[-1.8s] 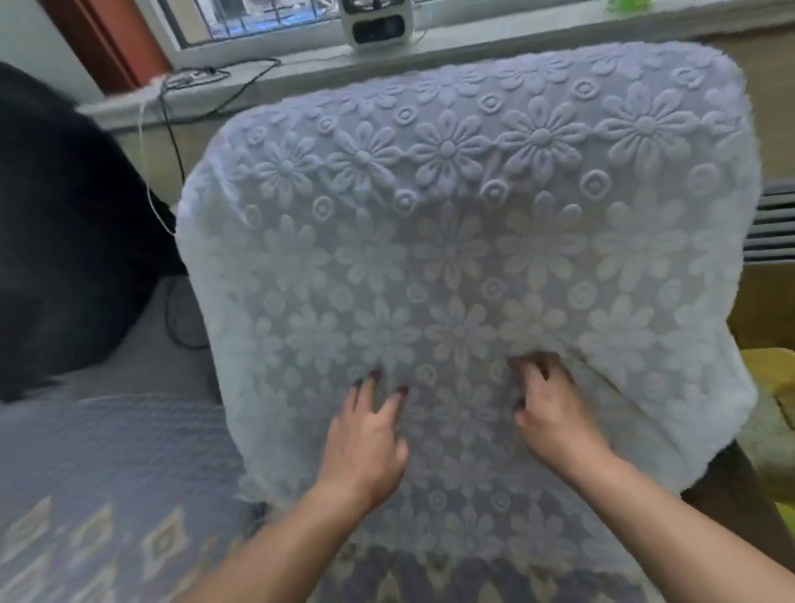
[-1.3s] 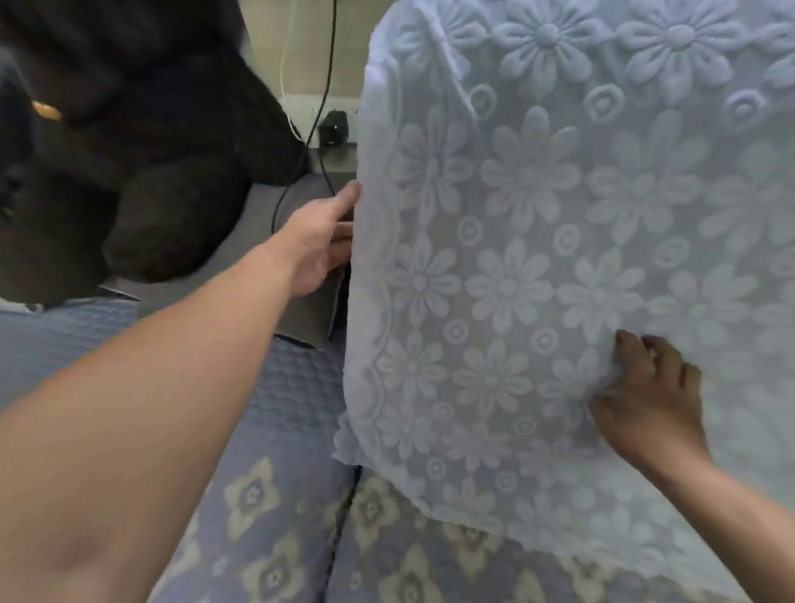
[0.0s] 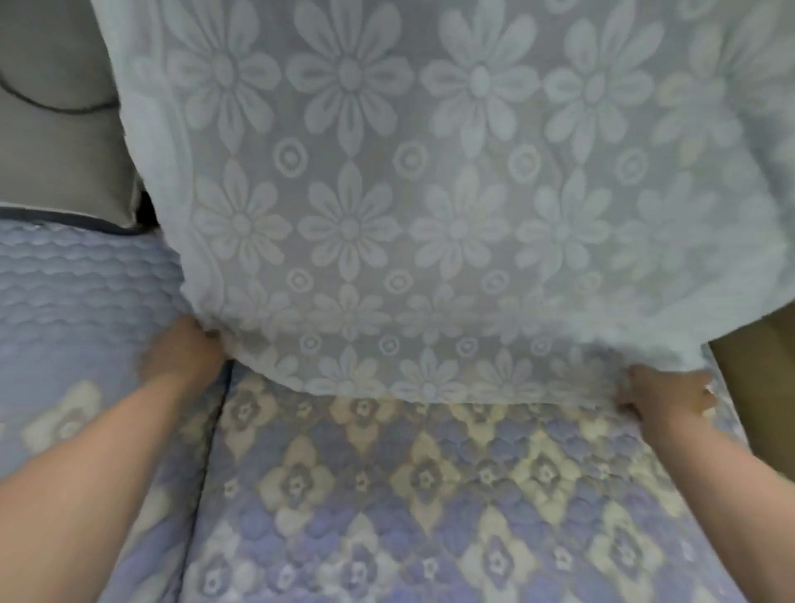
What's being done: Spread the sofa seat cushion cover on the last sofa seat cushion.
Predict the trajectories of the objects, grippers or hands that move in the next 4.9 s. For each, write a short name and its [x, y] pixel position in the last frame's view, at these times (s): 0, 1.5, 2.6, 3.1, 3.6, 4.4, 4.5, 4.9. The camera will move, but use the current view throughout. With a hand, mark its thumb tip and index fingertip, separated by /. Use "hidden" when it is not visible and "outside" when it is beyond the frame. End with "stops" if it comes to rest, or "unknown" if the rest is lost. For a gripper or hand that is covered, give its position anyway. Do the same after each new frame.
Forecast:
white floral lace backrest cover: [453, 174] [526, 179] [504, 212] [522, 223] [511, 227] [515, 221] [525, 224] [526, 215]
left hand: [230, 333]/[209, 328] [482, 398]/[473, 356] [498, 363]/[470, 337] [531, 375]/[502, 366] [514, 353]/[476, 332] [523, 368]/[488, 332] [526, 372]/[491, 334] [531, 371]/[494, 330]
right hand: [625, 370]/[685, 381] [744, 324]/[721, 309] [646, 336]/[642, 320] [613, 356]/[609, 335] [599, 355]/[594, 330] [695, 309]/[674, 300] [699, 341]/[691, 322] [731, 291]/[706, 273]

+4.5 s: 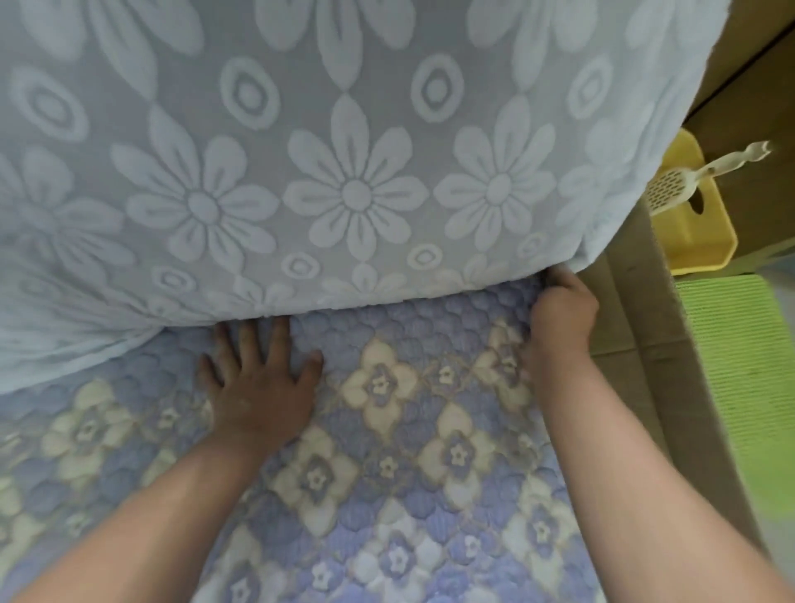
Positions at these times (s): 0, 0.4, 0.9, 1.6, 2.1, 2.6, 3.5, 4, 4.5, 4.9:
white floral lace backrest cover: [323, 155] [325, 144] [273, 138] [213, 133] [188, 132] [232, 173] [187, 174] stops
left hand: [315, 351]/[275, 308] [317, 350]/[278, 303] [297, 369]/[272, 309] outside outside outside outside outside outside outside
right hand: [533, 287]/[529, 264] [558, 222]/[536, 200] [353, 338]/[338, 320] outside/[1, 356] outside/[11, 339] outside/[9, 320] outside outside outside outside

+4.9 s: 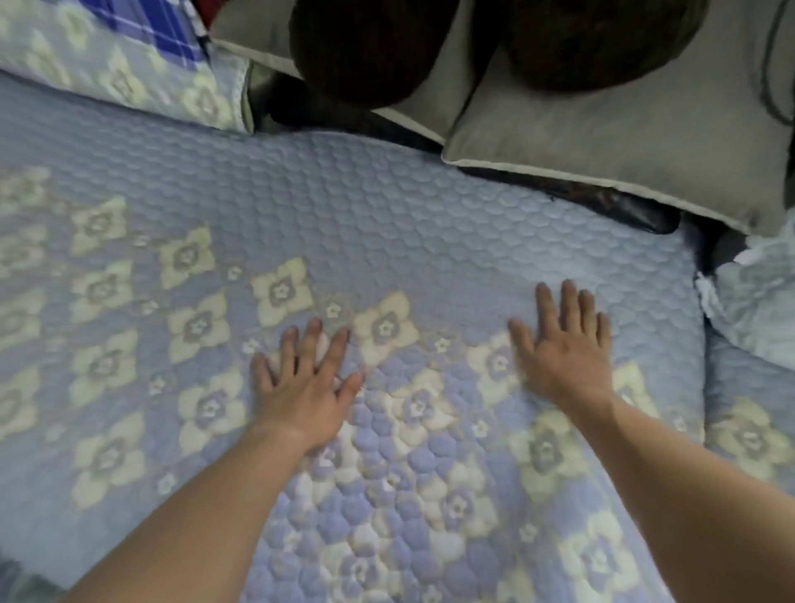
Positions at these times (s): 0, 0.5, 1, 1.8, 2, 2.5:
left hand: [354, 365]/[338, 323] [252, 301]/[254, 265] outside outside outside outside
right hand: [511, 319]/[536, 283] [356, 270]/[389, 250] outside outside outside outside

